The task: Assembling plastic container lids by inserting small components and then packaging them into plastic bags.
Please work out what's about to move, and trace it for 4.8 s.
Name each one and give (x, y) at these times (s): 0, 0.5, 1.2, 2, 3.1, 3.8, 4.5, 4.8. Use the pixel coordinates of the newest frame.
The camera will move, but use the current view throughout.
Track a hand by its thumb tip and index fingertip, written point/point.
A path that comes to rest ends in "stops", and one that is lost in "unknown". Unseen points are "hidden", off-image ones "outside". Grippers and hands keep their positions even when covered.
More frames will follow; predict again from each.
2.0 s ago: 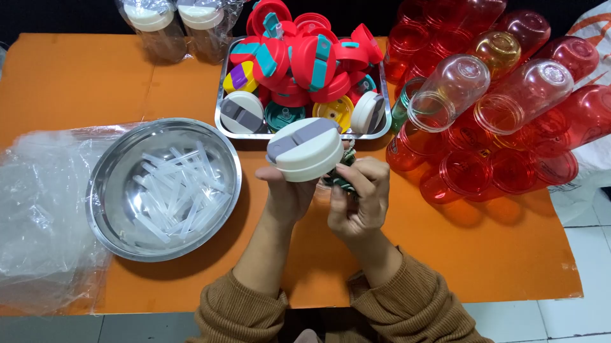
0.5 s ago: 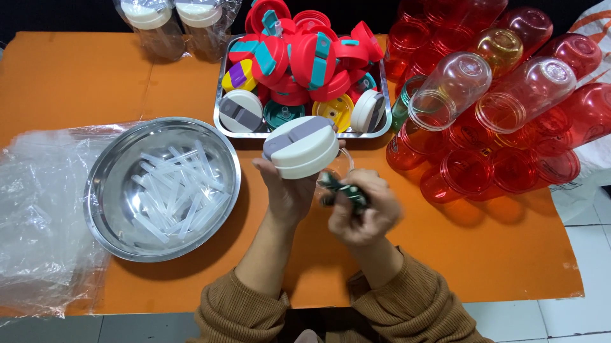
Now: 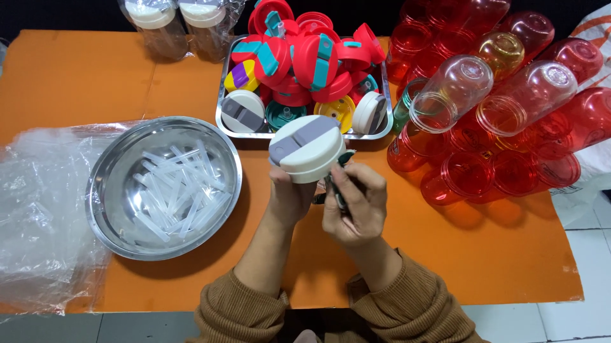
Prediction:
white lid with gray flip tab: (306, 148) (311, 145) (316, 143) (313, 142) (310, 147) (309, 151) (311, 152) (293, 139)
dark green leaf-patterned cloth: (336, 183) (336, 181) (333, 175) (330, 170) (328, 180) (334, 180) (331, 178) (349, 163)
left hand: (272, 174)/(317, 124) (300, 172)/(302, 119) (287, 163)/(307, 113) (291, 163)/(295, 119) (274, 167)/(304, 113) (282, 163)/(313, 116) (274, 177)/(302, 119) (240, 148)/(297, 115)
right hand: (336, 177)/(335, 167) (335, 188)/(320, 179) (333, 187)/(319, 175) (336, 181)/(322, 170) (337, 190)/(326, 176) (350, 174)/(339, 161) (343, 181)/(330, 173) (367, 163)/(364, 144)

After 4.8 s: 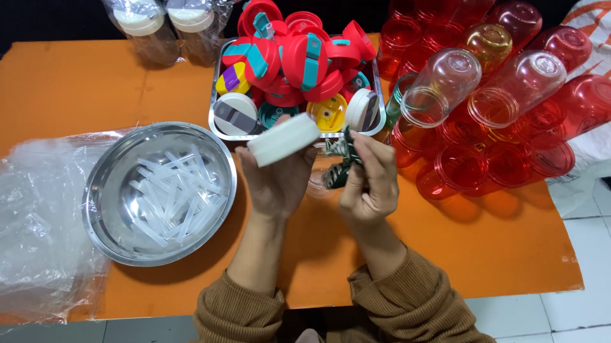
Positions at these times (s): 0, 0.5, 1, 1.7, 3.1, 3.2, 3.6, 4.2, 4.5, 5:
white lid with gray flip tab: (284, 140) (311, 142) (322, 157) (314, 166) (317, 170) (318, 173) (295, 159) (288, 152) (292, 154) (285, 155)
dark green leaf-patterned cloth: (340, 162) (349, 163) (355, 157) (339, 152) (342, 153) (342, 154) (324, 172) (305, 179) (299, 198) (300, 191)
left hand: (231, 151)/(287, 116) (268, 126)/(320, 127) (285, 139)/(344, 156) (277, 135)/(327, 140) (282, 143)/(333, 157) (283, 143)/(333, 157) (252, 138)/(305, 136) (241, 141)/(292, 131) (239, 139)/(294, 132) (236, 140)/(289, 127)
right hand: (358, 161)/(354, 142) (364, 154)/(359, 147) (366, 138)/(360, 129) (330, 163)/(312, 148) (334, 159)/(322, 157) (334, 163)/(318, 156) (317, 169)/(307, 154) (305, 176)/(297, 163) (296, 199)/(285, 179) (287, 198)/(291, 177)

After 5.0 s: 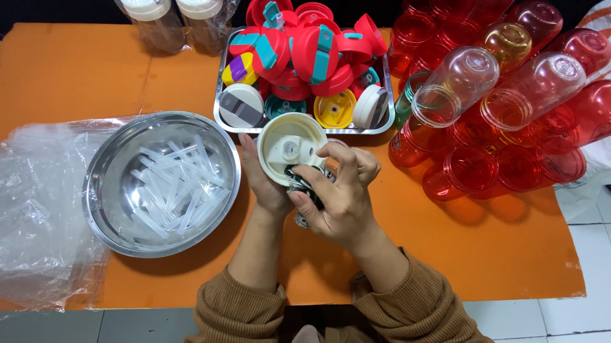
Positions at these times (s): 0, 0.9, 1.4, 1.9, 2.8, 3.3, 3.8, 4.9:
white lid with gray flip tab: (292, 149) (297, 145) (316, 163) (305, 138) (301, 141) (293, 148) (305, 138) (305, 155)
dark green leaf-patterned cloth: (306, 187) (316, 170) (342, 152) (322, 174) (325, 177) (308, 184) (317, 177) (347, 153)
left hand: (242, 131)/(298, 120) (247, 132)/(304, 117) (277, 131)/(331, 154) (264, 132)/(305, 111) (248, 140)/(278, 113) (240, 139)/(280, 116) (269, 146)/(286, 104) (267, 137)/(305, 117)
right hand: (293, 193)/(297, 171) (306, 181)/(300, 173) (333, 153)/(318, 153) (317, 170)/(312, 161) (330, 166)/(323, 160) (287, 193)/(303, 174) (304, 179)/(309, 166) (329, 168)/(330, 158)

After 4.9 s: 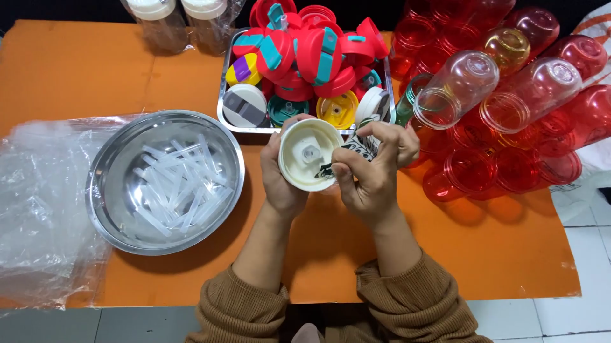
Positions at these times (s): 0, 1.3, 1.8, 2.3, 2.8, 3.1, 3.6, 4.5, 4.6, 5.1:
white lid with gray flip tab: (311, 154) (315, 148) (322, 139) (301, 141) (306, 143) (312, 147) (310, 136) (313, 148) (313, 146) (307, 154)
dark green leaf-patterned cloth: (353, 152) (329, 179) (345, 182) (334, 167) (332, 167) (353, 147) (331, 174) (343, 145) (340, 154) (343, 163)
left hand: (274, 136)/(311, 117) (272, 124)/(322, 120) (302, 153)/(308, 104) (252, 134)/(306, 116) (282, 154)/(281, 95) (283, 146)/(309, 108) (283, 143)/(301, 102) (280, 127)/(324, 112) (273, 129)/(318, 114) (263, 129)/(322, 136)
right hand: (336, 167)/(335, 158) (313, 190)/(319, 175) (332, 174)/(332, 164) (313, 185)/(322, 161) (326, 182)/(317, 164) (342, 154)/(341, 149) (319, 169)/(325, 161) (341, 145)/(330, 128) (344, 147)/(335, 132) (351, 147)/(341, 140)

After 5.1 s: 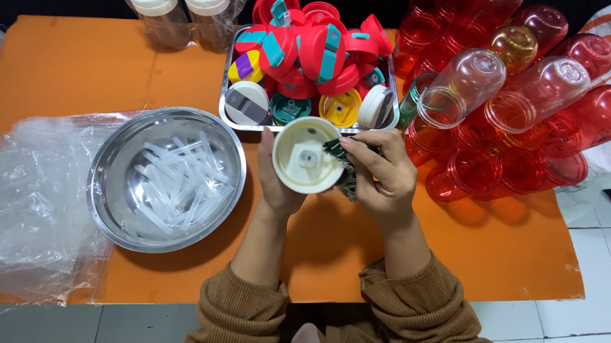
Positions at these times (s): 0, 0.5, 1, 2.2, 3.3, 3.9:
white lid with gray flip tab: (308, 155) (292, 145) (288, 148) (298, 157) (309, 149) (300, 136)
dark green leaf-patterned cloth: (345, 164) (324, 171) (344, 170) (343, 199) (360, 163) (323, 170)
left hand: (263, 130)/(323, 137) (244, 127)/(288, 129) (236, 130)/(282, 120) (242, 127)/(292, 126) (262, 121)/(305, 130) (257, 134)/(285, 103)
right hand: (353, 148)/(343, 141) (331, 163)/(318, 159) (368, 151)/(358, 142) (337, 173)/(338, 154) (372, 154)/(376, 142) (337, 166)/(323, 149)

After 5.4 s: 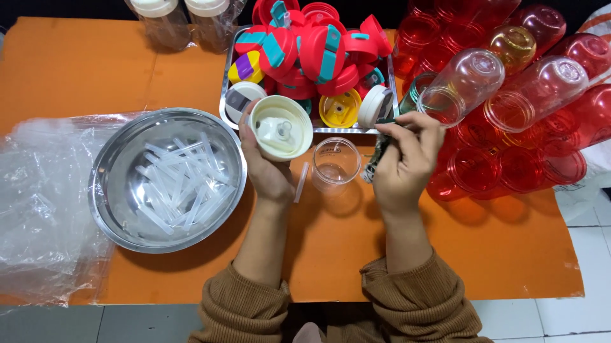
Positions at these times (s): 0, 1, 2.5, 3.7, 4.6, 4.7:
white lid with gray flip tab: (281, 128) (241, 128) (285, 138) (312, 157) (315, 157) (318, 157)
dark green leaf-patterned cloth: (377, 157) (354, 161) stops
short clear plastic straw: (302, 182) (302, 171) (335, 184) (358, 169) (365, 167) (368, 166)
left hand: (238, 127)/(253, 102) (195, 121)/(225, 111) (243, 128)/(273, 104) (295, 141)/(316, 121) (301, 145)/(320, 123) (299, 141)/(321, 121)
right hand: (402, 133)/(376, 128) (301, 202)/(290, 195) (341, 196)/(347, 188) (374, 175)/(371, 171) (379, 169)/(377, 164) (379, 168)/(382, 159)

